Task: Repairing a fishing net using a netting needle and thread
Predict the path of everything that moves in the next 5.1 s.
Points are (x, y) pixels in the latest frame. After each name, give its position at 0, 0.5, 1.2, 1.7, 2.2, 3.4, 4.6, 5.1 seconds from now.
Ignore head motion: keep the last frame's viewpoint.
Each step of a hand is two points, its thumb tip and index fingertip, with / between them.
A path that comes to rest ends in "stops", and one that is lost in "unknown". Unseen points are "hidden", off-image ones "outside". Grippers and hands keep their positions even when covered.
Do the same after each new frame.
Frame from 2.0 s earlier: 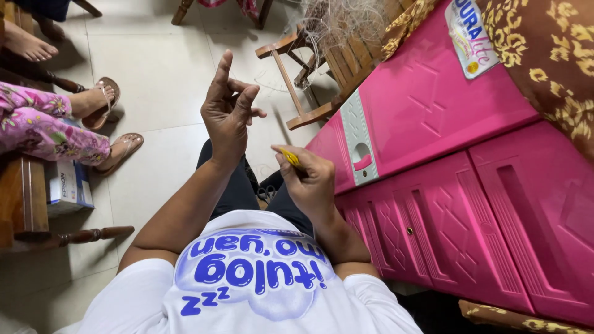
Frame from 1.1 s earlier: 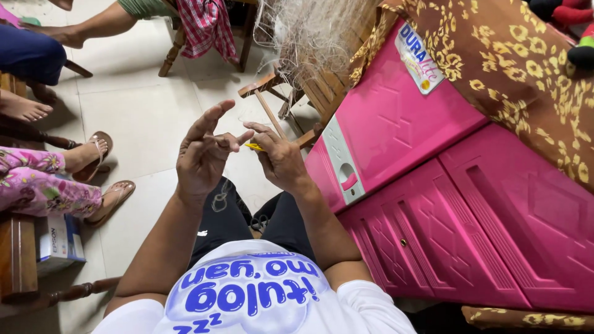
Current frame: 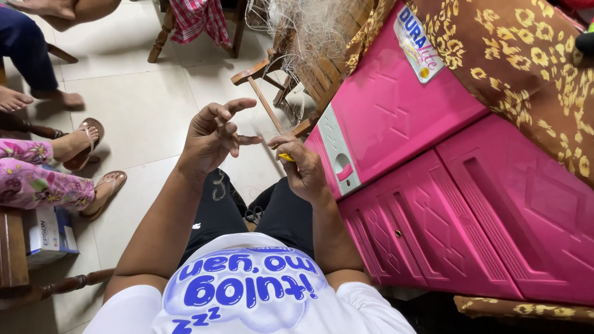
yellow netting needle: (288, 158) (288, 160) (295, 165) (277, 173) (272, 153) (292, 88) (238, 58) outside
thin clear nylon net thread: (249, 142) (248, 143) (257, 147) (239, 149) (245, 134) (232, 84) (223, 86) (228, 65)
left hand: (229, 126)/(227, 120) (227, 130)/(226, 117) (244, 139)/(246, 132) (215, 136)/(222, 111) (194, 111)/(251, 82) (178, 72)/(241, 44) (186, 92)/(249, 50) (199, 91)/(247, 53)
right hand: (282, 155)/(279, 160) (281, 157)/(278, 162) (288, 161)/(285, 168) (272, 170)/(269, 176) (260, 151)/(254, 153) (276, 83)/(271, 86) (246, 63)/(244, 57) outside

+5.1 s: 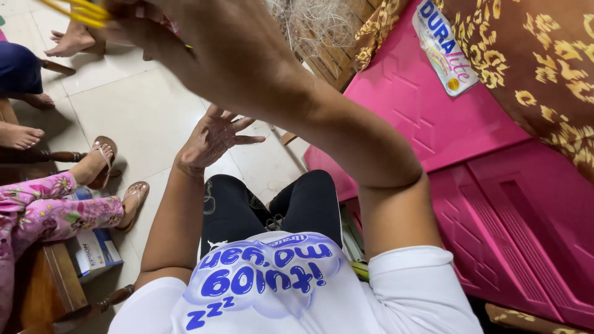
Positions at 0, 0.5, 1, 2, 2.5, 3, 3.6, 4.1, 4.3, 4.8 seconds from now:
yellow netting needle: (97, 17) (90, 82) (252, 145) (220, 92) (226, 71) (165, 83) (157, 105) (233, 67) (242, 95) (251, 107)
thin clear nylon net thread: (206, 144) (196, 164) (208, 141) (201, 139) (197, 139) (186, 153) (189, 161) (218, 133) stops
left hand: (183, 160)/(231, 96) (187, 158)/(221, 107) (178, 172)/(207, 117) (183, 148)/(215, 83) (168, 131)/(224, 82) (162, 125)/(212, 78) (161, 127)/(218, 85) (164, 144)/(220, 119) (166, 148)/(221, 117) (163, 146)/(224, 123)
right hand: (113, 27)/(128, 18) (111, 85)/(78, 64) (244, 131)/(240, 117) (213, 96)/(210, 88) (215, 93)/(218, 91) (168, 111)/(147, 106) (146, 118)/(138, 130) (217, 73)/(212, 72) (230, 105)/(223, 96) (228, 109)/(224, 108)

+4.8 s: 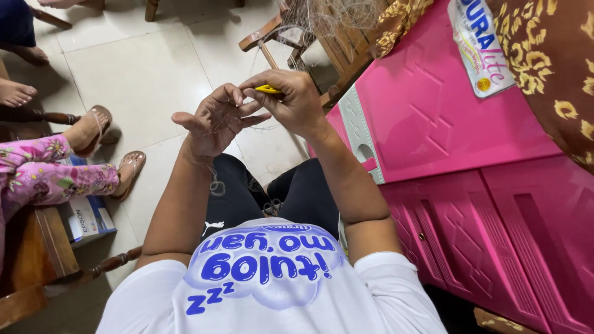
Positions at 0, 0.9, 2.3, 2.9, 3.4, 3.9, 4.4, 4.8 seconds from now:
yellow netting needle: (269, 89) (269, 87) (307, 126) (333, 102) (301, 83) (288, 89) (304, 98) (277, 103)
thin clear nylon net thread: (232, 116) (233, 115) (244, 118) (263, 112) (241, 118) (235, 115) (235, 118) (230, 124)
left hand: (172, 123)/(237, 103) (172, 128)/(232, 103) (182, 139)/(250, 94) (205, 176)/(253, 129) (220, 173)/(246, 106) (196, 165)/(242, 62) (184, 168)/(251, 76) (185, 167)/(256, 76)
right hand: (244, 88)/(241, 87) (246, 83)/(243, 82) (276, 118)/(273, 117) (307, 97)/(297, 94) (270, 83)/(254, 79) (276, 84)/(269, 76) (286, 95)/(284, 90) (276, 100)/(274, 96)

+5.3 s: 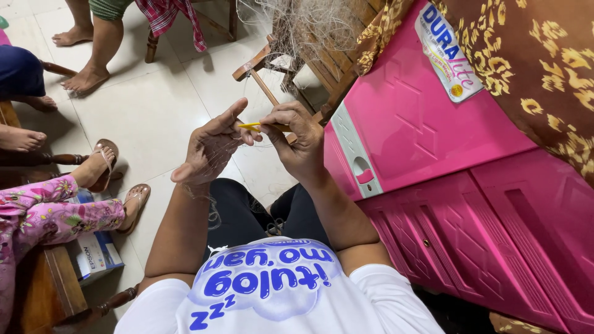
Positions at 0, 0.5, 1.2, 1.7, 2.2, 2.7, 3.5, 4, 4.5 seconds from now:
yellow netting needle: (265, 127) (263, 129) (235, 128) (336, 135) (281, 180) (248, 191) (256, 155) (252, 138) (243, 124)
left hand: (172, 185)/(242, 102) (194, 166)/(237, 95) (168, 180)/(242, 96) (170, 181)/(225, 90) (177, 183)/(227, 92) (198, 194)/(231, 145) (206, 186)/(224, 142) (211, 186)/(226, 143) (213, 181)/(225, 140)
right hand: (262, 122)/(263, 119) (259, 124)/(260, 121) (234, 124)/(232, 117) (336, 138)/(333, 131) (261, 176)/(254, 175) (236, 192)/(209, 158) (250, 149)/(257, 138) (262, 127)/(257, 119) (241, 115)/(242, 108)

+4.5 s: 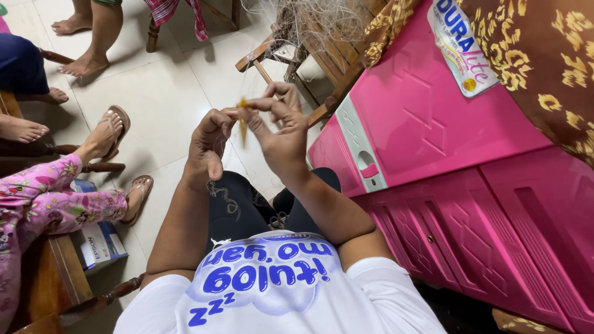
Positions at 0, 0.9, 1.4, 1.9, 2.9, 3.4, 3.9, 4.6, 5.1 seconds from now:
yellow netting needle: (243, 121) (337, 21) (280, 78) (248, 116) (262, 123) (267, 119) (265, 114) (261, 109) (260, 109)
thin clear nylon net thread: (223, 139) (218, 131) (218, 134) (214, 141) (238, 136) (245, 126) (237, 121) (227, 117) (227, 117)
left hand: (212, 179)/(224, 136) (172, 164)/(217, 107) (191, 164)/(205, 124) (209, 180)/(210, 78) (207, 127)/(224, 96) (236, 120)/(234, 115) (206, 107)/(212, 115) (199, 113)/(204, 121) (194, 110)/(204, 120)
right hand: (241, 111)/(242, 104) outside (281, 80)/(277, 78) (226, 128)/(220, 119) (253, 122)/(245, 122) (256, 120)/(250, 119) (248, 118)/(244, 115) (246, 111)/(238, 110) (244, 112)/(237, 110)

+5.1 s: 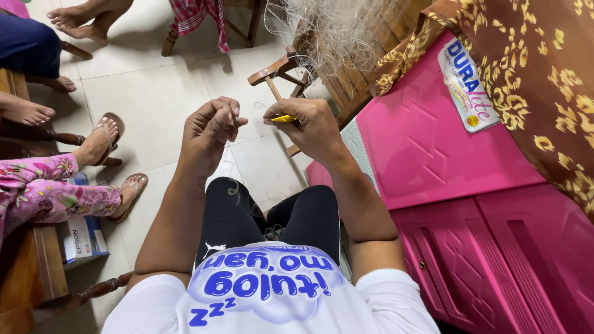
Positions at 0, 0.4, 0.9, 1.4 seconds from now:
yellow netting needle: (285, 119) (284, 118) (298, 71) (132, 38)
thin clear nylon net thread: (252, 122) (253, 123) (235, 115) (179, 119)
left hand: (222, 112)/(229, 123) (208, 121)/(219, 127) (201, 123)/(209, 89) (169, 132)/(179, 120)
right hand: (269, 120)/(265, 117) (268, 119)/(264, 116) (290, 80)/(264, 64) (157, 19)/(121, 13)

